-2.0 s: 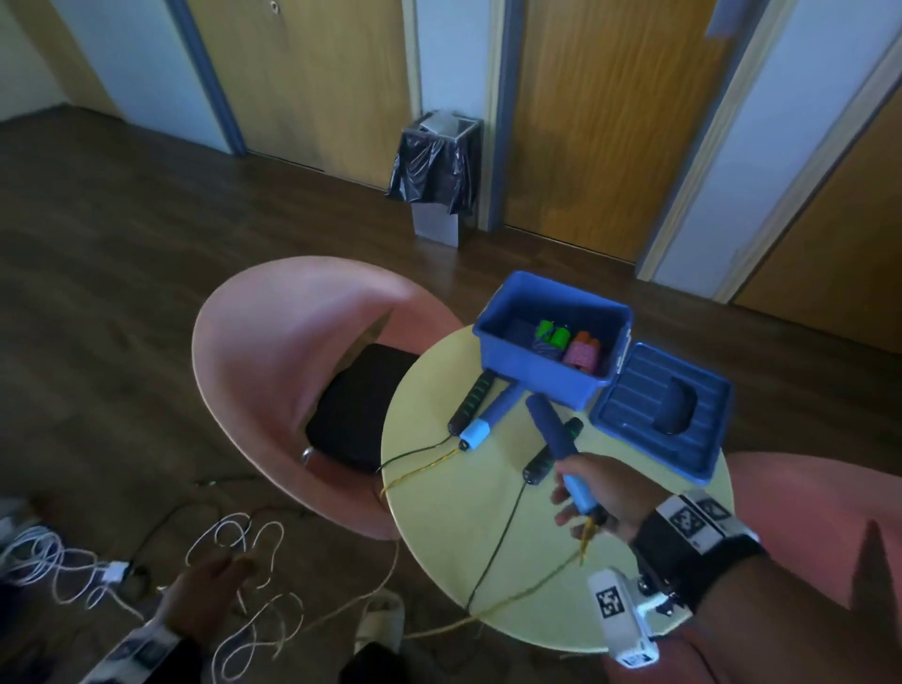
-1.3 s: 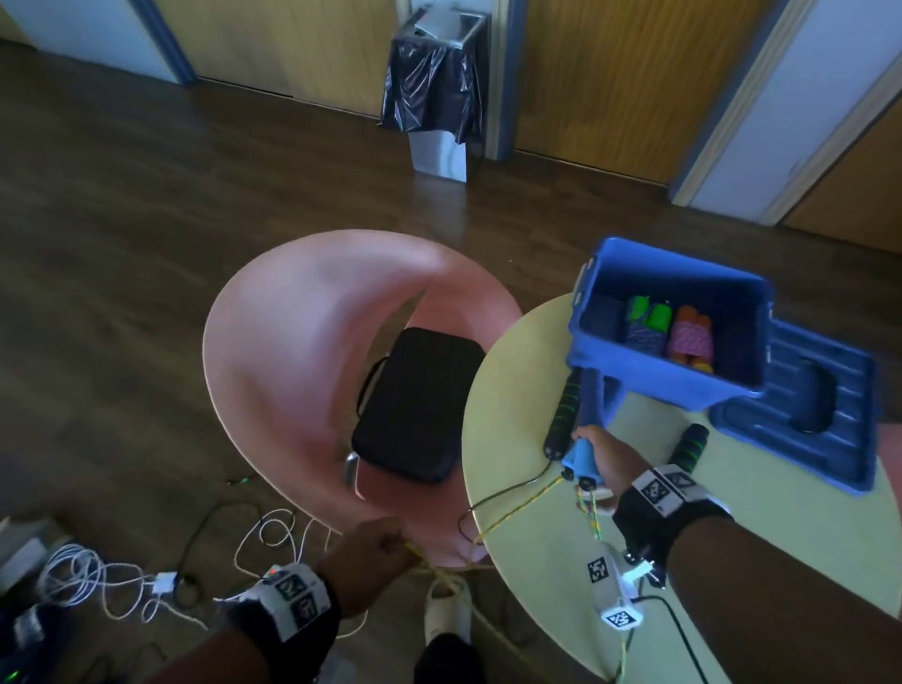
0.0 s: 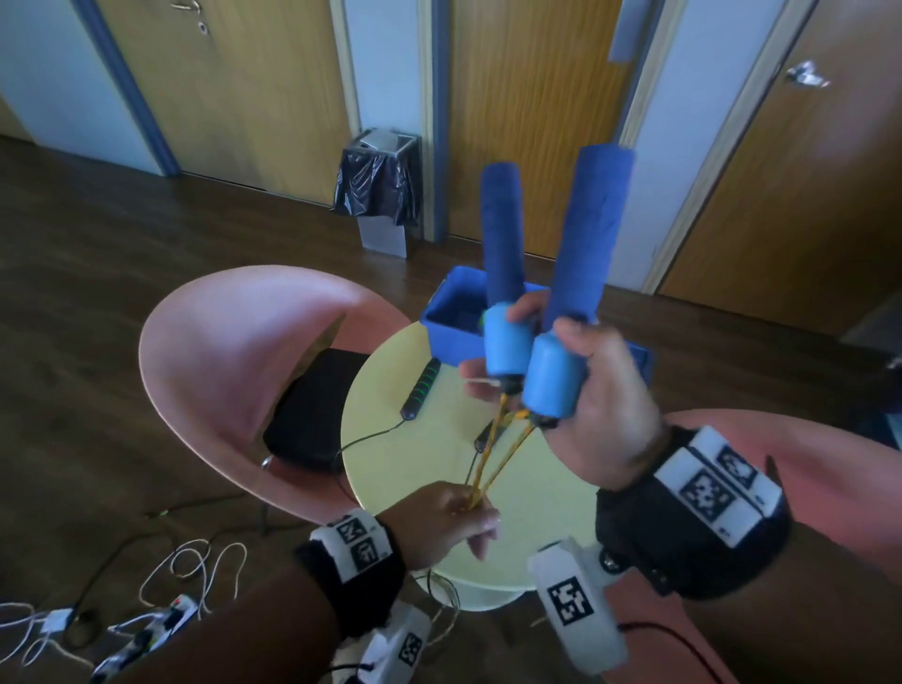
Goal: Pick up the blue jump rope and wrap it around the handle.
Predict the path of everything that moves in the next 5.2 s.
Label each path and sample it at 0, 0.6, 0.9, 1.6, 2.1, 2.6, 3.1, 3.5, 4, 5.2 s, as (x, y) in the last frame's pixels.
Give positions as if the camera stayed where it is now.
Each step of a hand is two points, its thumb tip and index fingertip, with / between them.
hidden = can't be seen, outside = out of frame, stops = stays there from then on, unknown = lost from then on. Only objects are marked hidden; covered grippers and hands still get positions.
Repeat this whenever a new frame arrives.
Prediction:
blue-handled jump rope with yellow cord: (543, 303) (551, 339) (458, 377) (527, 409) (640, 422) (655, 473) (635, 452) (620, 461) (618, 458) (713, 418)
left hand: (499, 514)/(495, 535) (353, 489)/(345, 518) (406, 492)/(394, 498) (507, 400)/(511, 418) (649, 422)/(618, 373) (657, 520)/(680, 454) (610, 427)/(607, 408) (585, 415)/(595, 426) (598, 411)/(601, 425) (658, 415)/(655, 459)
right hand: (538, 346)/(508, 323) (561, 365)/(531, 349) (462, 396)/(441, 394) (524, 408)/(502, 402) (642, 406)/(606, 416) (689, 408)/(708, 383) (687, 425)/(693, 446) (653, 436)/(673, 417) (639, 483)/(645, 445) (714, 443)/(651, 409)

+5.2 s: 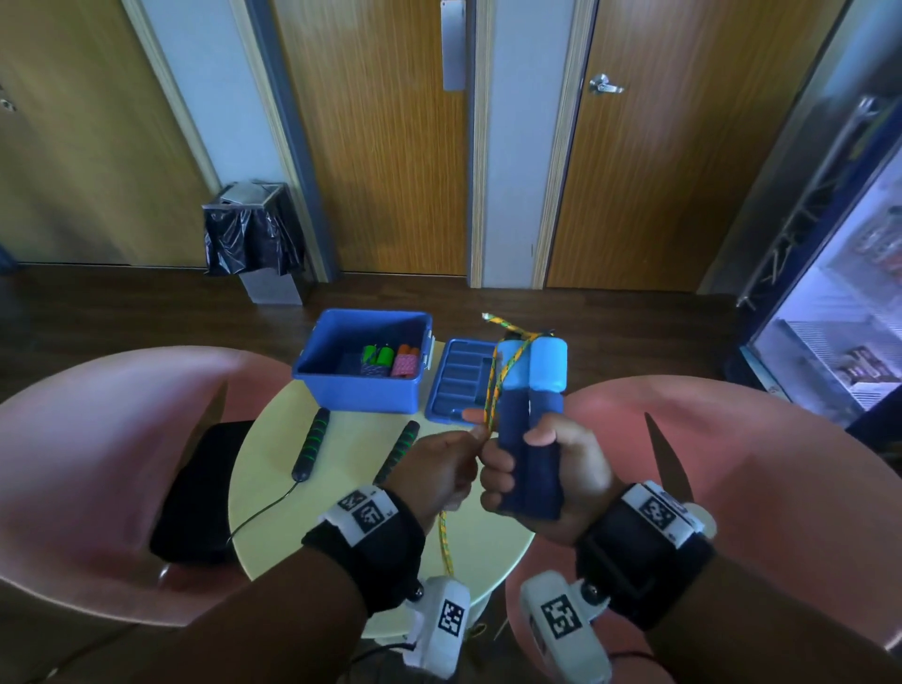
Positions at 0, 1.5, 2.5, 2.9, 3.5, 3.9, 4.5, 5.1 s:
blue-handled jump rope with yellow cord: (528, 413) (550, 409) (473, 503) (468, 502) (475, 480) (464, 394) (456, 397) (456, 412)
left hand: (486, 422)/(497, 463) (494, 455)/(485, 489) (442, 426)/(413, 442) (455, 439)/(449, 459) (457, 412)/(448, 430) (462, 421)/(436, 433) (433, 415)/(440, 423) (394, 387)/(446, 398)
right hand: (520, 440)/(479, 419) (537, 455)/(524, 440) (509, 490)/(497, 471) (497, 504)/(493, 479) (513, 486)/(504, 463) (477, 416)/(490, 396) (474, 421)/(487, 398) (482, 433)/(490, 401)

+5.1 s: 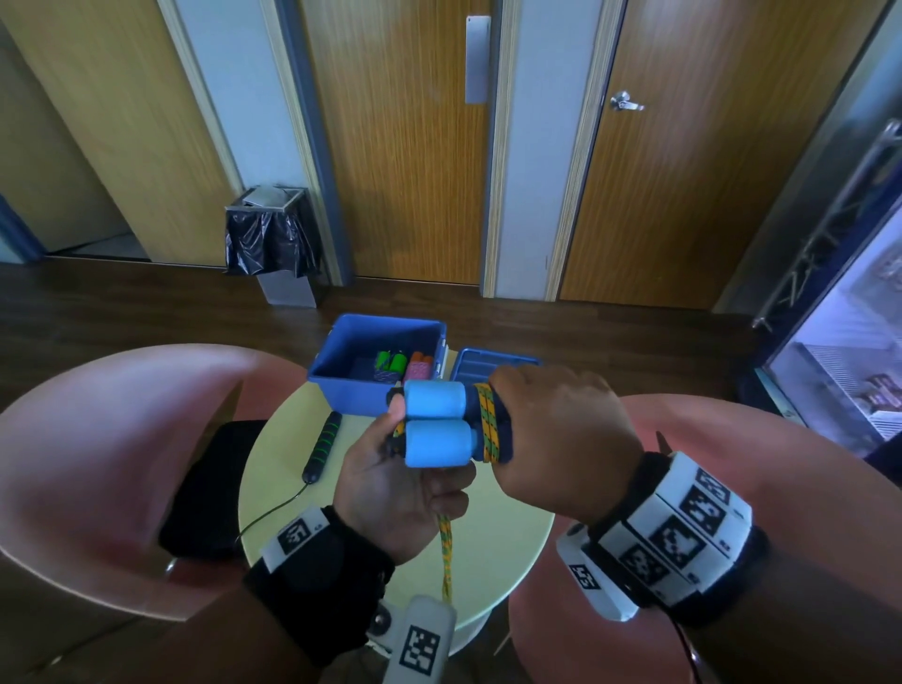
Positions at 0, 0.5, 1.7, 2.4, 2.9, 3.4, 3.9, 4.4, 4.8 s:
blue-handled jump rope with yellow cord: (474, 424) (479, 425) (480, 390) (503, 412) (473, 517) (462, 517) (401, 474) (293, 413) (282, 365)
left hand: (415, 397)/(464, 409) (425, 407)/(471, 412) (492, 436)/(507, 457) (512, 471)/(518, 498) (487, 498)/(479, 487) (456, 463)/(450, 466) (404, 413)/(402, 422) (307, 362)/(302, 371) (288, 350)/(307, 351)
right hand: (498, 446)/(508, 415) (499, 448)/(504, 404) (488, 426)/(500, 404) (521, 434)/(529, 431) (509, 492)/(499, 481) (503, 505)/(489, 487) (425, 480)/(418, 440) (314, 431)/(313, 361) (250, 388)/(276, 321)

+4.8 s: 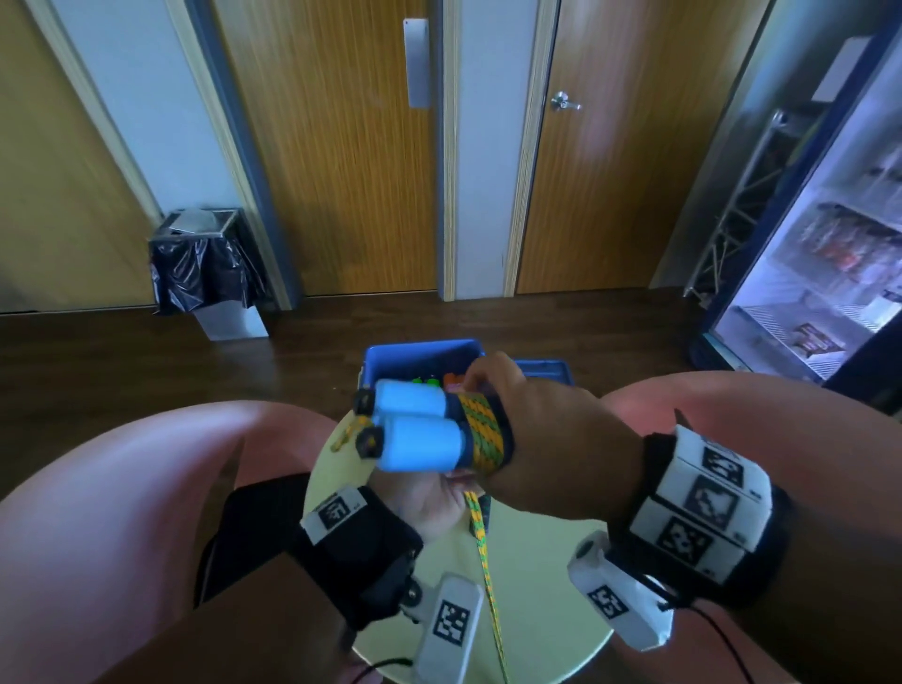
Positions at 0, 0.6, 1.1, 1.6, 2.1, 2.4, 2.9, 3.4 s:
blue-handled jump rope with yellow cord: (459, 432) (605, 374) (757, 387) (772, 384) (699, 468) (657, 525) (612, 509) (585, 507)
left hand: (437, 411)/(457, 407) (627, 412)/(639, 416) (785, 386)/(776, 442) (768, 437)/(806, 460) (710, 487)/(701, 500) (667, 502)/(662, 490) (592, 427)/(588, 424) (577, 428)/(579, 449)
right hand: (460, 469)/(467, 385) (613, 411)/(627, 362) (797, 440)/(791, 419) (802, 422)/(808, 410) (727, 473)/(707, 451) (708, 501)/(683, 489) (682, 497)/(663, 484) (655, 505)/(632, 466)

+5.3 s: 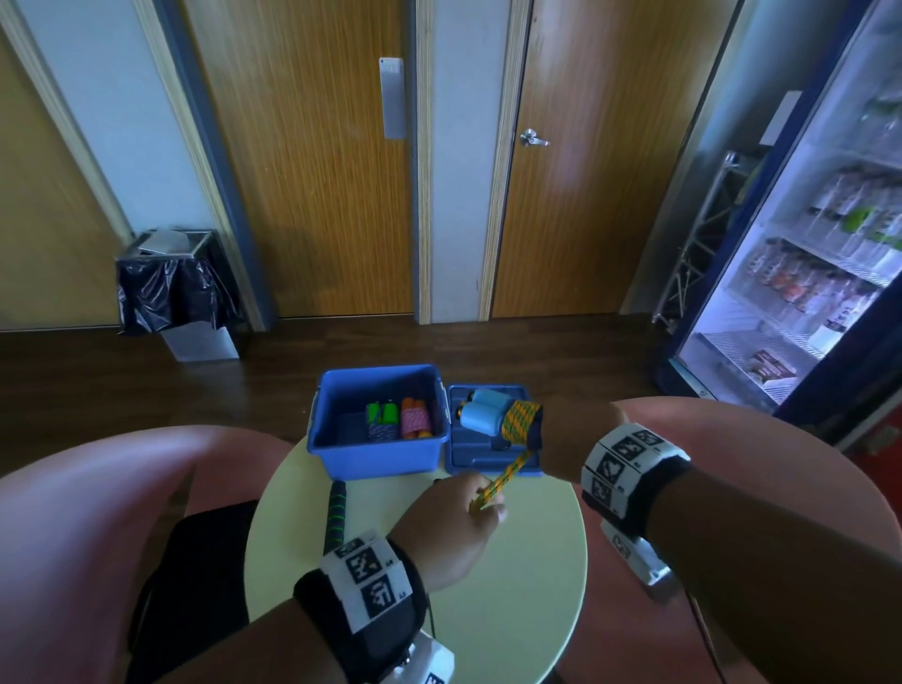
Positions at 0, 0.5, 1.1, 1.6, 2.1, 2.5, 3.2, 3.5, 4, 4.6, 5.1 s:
blue-handled jump rope with yellow cord: (513, 419) (474, 487) (461, 488) (451, 467) (433, 430) (513, 392) (642, 389) (625, 380) (639, 420) (731, 501) (743, 433)
left hand: (505, 498)/(500, 499) (481, 458)/(474, 456) (473, 429)/(484, 432) (515, 498)/(509, 488) (507, 472)/(484, 468) (541, 443)/(552, 479) (654, 398)/(647, 456) (635, 431)/(654, 448) (636, 456)/(622, 469) (682, 437)/(702, 439) (741, 387)/(716, 405)

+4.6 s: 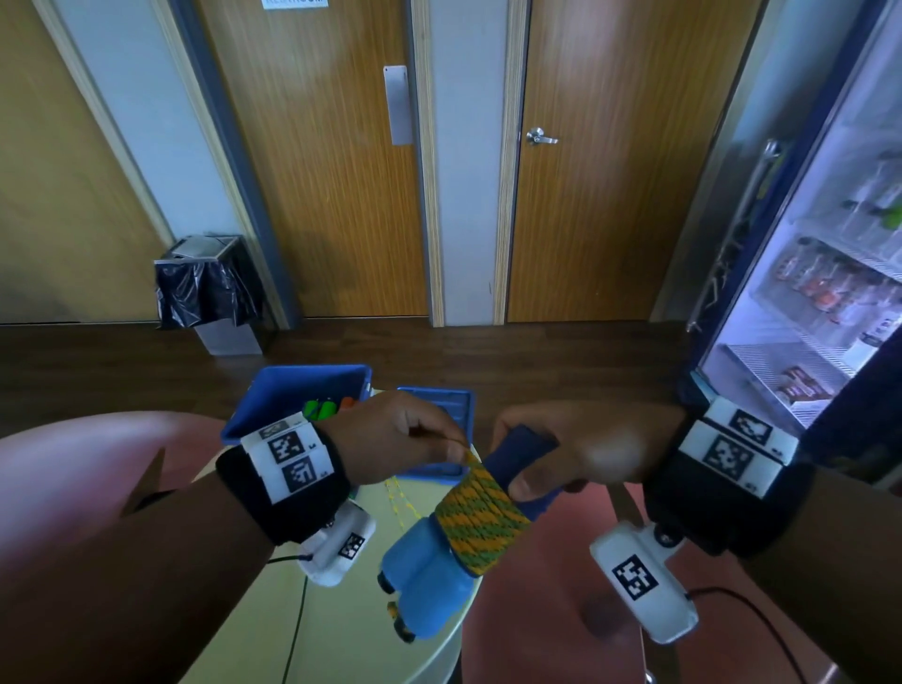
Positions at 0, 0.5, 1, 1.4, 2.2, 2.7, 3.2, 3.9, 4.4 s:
blue-handled jump rope with yellow cord: (476, 525) (473, 449) (462, 363) (496, 367) (487, 505) (484, 508) (480, 521) (430, 412) (409, 403)
left hand: (464, 450)/(472, 454) (487, 399)/(477, 417) (494, 406)/(515, 435) (489, 434)/(498, 468) (474, 440)/(474, 454) (475, 395)/(477, 399) (481, 408)/(469, 420) (481, 403)/(501, 406) unknown
right hand: (508, 494)/(500, 463) (537, 436)/(508, 409) (504, 362)/(515, 353) (512, 381)/(537, 356) (502, 449)/(504, 443) (500, 429)/(526, 447) (502, 454)/(514, 458) (505, 380)/(483, 385) (481, 359)/(476, 383)

